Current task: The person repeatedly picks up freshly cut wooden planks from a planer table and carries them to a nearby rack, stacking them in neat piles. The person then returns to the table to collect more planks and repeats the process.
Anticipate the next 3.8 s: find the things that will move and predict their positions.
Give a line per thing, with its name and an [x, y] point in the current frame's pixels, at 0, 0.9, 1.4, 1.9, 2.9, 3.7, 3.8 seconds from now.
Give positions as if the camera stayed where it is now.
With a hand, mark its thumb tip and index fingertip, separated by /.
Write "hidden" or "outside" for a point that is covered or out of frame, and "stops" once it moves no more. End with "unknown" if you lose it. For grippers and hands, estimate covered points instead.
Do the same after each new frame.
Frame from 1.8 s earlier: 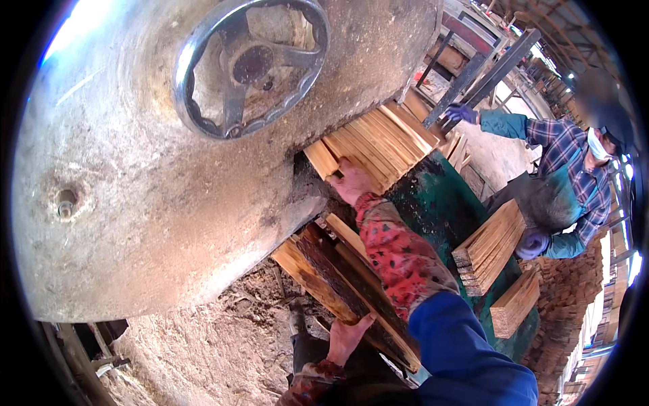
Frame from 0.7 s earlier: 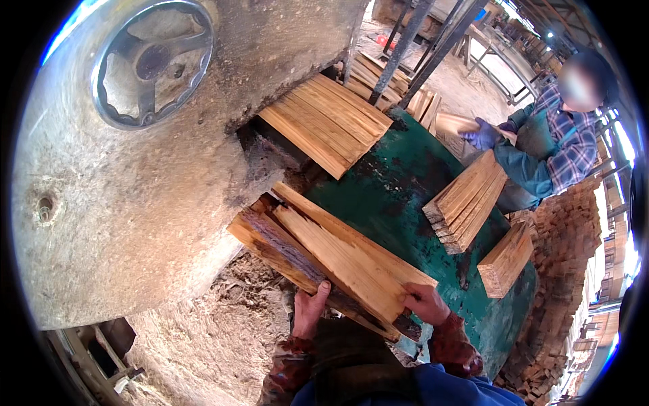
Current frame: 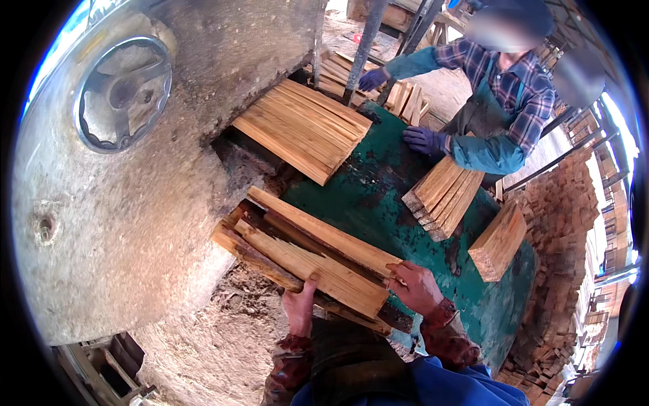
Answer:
bundle of wooden offcuts: [307, 259] [309, 256] [313, 255] [314, 258] [309, 266] [305, 284] [305, 286]
thin pale wooden plank: [314, 268] [299, 263] [302, 265] [308, 271] [308, 270] [301, 290] [300, 291]
left hand: [316, 276]/[308, 274] [315, 276]/[307, 275] [314, 276]/[306, 276] [309, 276]/[303, 278] [303, 274]/[298, 273] [293, 289]/[298, 280] [291, 292]/[297, 283]
right hand: [388, 285]/[391, 270] [348, 293]/[352, 265] [347, 292]/[354, 265] [359, 274]/[367, 244] [356, 280]/[351, 253] [338, 322]/[351, 295] [338, 324]/[351, 298]

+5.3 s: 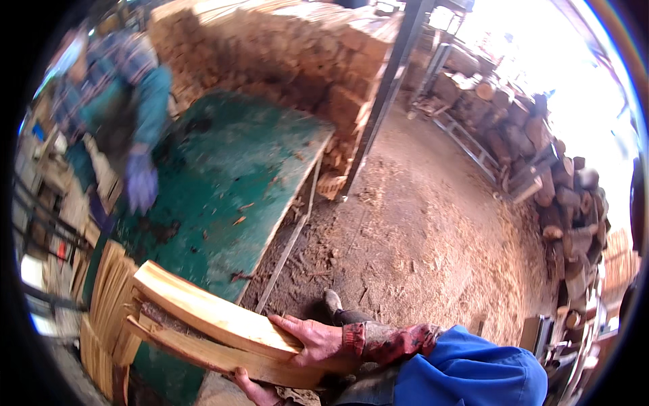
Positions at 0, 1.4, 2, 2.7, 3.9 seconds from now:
bundle of wooden offcuts: [223, 330] [448, 140] [471, 132] [499, 135] [510, 163]
thin pale wooden plank: [218, 355] [445, 147] [468, 132] [496, 130] [510, 161]
left hand: [238, 368]/[240, 354] [446, 158]/[436, 154] [465, 139]/[457, 139] [498, 132]/[494, 134] [507, 163]/[502, 167]
right hand: [295, 360]/[274, 314] [474, 179]/[478, 167] [489, 154]/[492, 152] [507, 141]/[512, 147] [516, 163]/[514, 175]

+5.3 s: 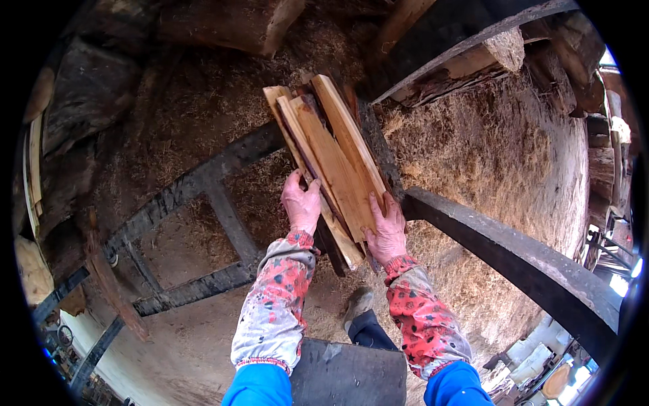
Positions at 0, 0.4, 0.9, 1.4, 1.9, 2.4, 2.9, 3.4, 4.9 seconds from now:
bundle of wooden offcuts: [330, 171] [330, 173] [343, 175] [343, 175] [343, 175] [343, 175] hidden hidden hidden
left hand: [318, 180]/[306, 173] [306, 200]/[289, 199] [276, 338]/[260, 333] [267, 367]/[244, 361] [267, 372]/[237, 351] [277, 392]/[250, 372] [334, 385]/[321, 369] outside outside
right hand: [367, 231]/[375, 193] [369, 244]/[380, 207] [357, 335]/[369, 313] [312, 377]/[327, 360] [340, 394]/[350, 379] outside outside outside outside

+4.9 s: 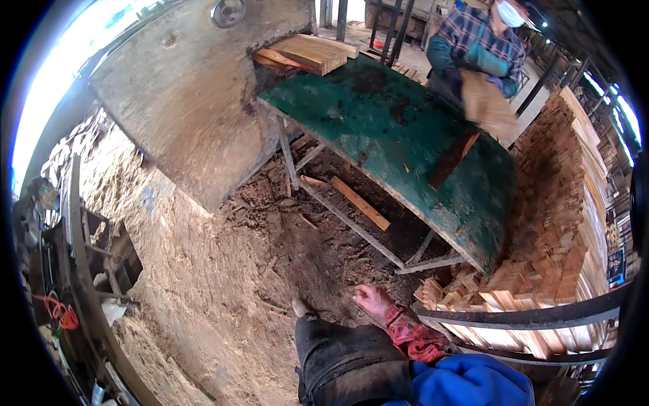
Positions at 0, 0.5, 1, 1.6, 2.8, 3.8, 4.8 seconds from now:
narrow orange slab with dark bark: [453, 159] [453, 159] [458, 159] [457, 165] [279, 92] [283, 98] [280, 103]
short dark bark offcut: [269, 62] [269, 62] [269, 62] [269, 62] [269, 62] [271, 65] [284, 90]
left hand: [304, 384]/[305, 388] [236, 298]/[238, 303] [247, 259]/[249, 264] [251, 149]/[254, 155] [285, 111]/[283, 116] [291, 111]/[288, 117] [282, 109]/[280, 115]
right hand: [354, 298]/[357, 290] [410, 203]/[417, 199] [445, 181]/[465, 179] [448, 199]/[457, 201] [296, 124]/[299, 114] [283, 75]/[281, 70] [295, 116]/[299, 112]

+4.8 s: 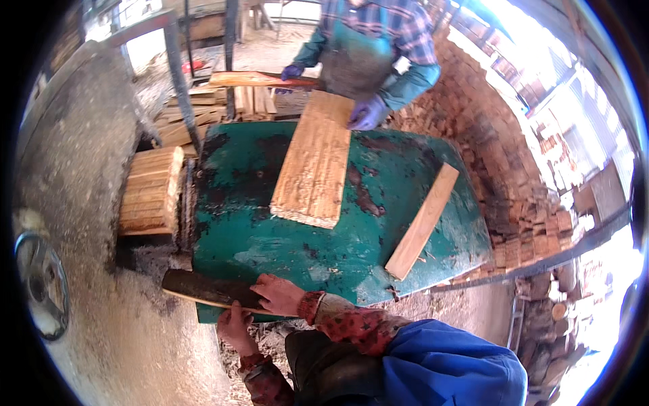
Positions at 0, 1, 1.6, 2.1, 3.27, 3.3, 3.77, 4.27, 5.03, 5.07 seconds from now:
narrow orange slab with dark bark: [228, 303] [260, 309] [274, 319] [276, 326] [253, 317] [252, 316] [255, 314] [259, 315] [267, 316] [268, 317]
short dark bark offcut: [218, 288] [242, 293] [245, 307] [241, 318] [223, 310] [222, 309] [223, 313] [221, 313] [225, 317] [226, 318]
wide pale slab with brown bark: [423, 221] [428, 220] [419, 225] [234, 297] [239, 287] stops
reddish bark-edged strip: hidden hidden [155, 241] [155, 241] [155, 241] [155, 241] [161, 246] [167, 254] [195, 284] [196, 288]
left hand: [233, 303]/[236, 309] [227, 304]/[227, 309] [253, 313]/[255, 316] [270, 318]/[272, 320] [262, 313]/[263, 317] stops
right hand: [264, 302]/[255, 289] [418, 221]/[419, 221] [424, 273]/[424, 256] [304, 295]/[288, 277] [292, 304]/[271, 289] [291, 304]/[271, 288] [247, 241]/[254, 213] [255, 238]/[262, 223] [287, 263]/[286, 246] [297, 265]/[295, 249]

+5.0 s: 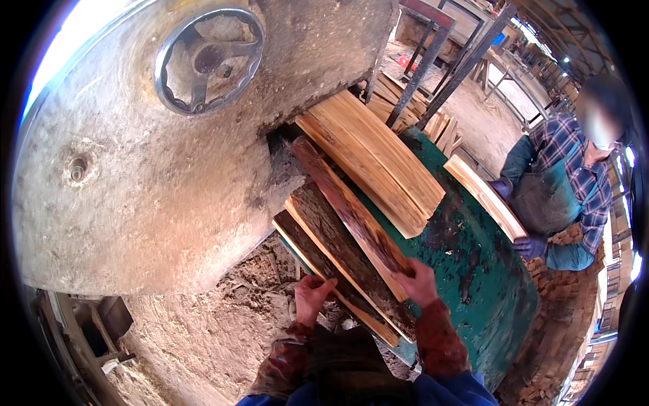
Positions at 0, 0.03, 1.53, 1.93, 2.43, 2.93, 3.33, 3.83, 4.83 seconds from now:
narrow orange slab with dark bark: [333, 287] [332, 288] [323, 280] [315, 273] hidden hidden hidden [321, 274] [325, 278]
wide pale slab with brown bark: [345, 256] [345, 256] [352, 253] [350, 255] [347, 260] [347, 254] [351, 252] [339, 236] [339, 236]
reddish bark-edged strip: [355, 216] [356, 219] [334, 261] [333, 259] [340, 266] [348, 267] [341, 261] [322, 250] [311, 246]
right hand: [392, 270]/[401, 259] [397, 278]/[406, 267] [372, 314]/[389, 289] [361, 307]/[375, 285] [352, 306]/[366, 283] [350, 303]/[363, 281] [355, 305]/[369, 283] [356, 260]/[367, 242] [351, 195]/[362, 180]

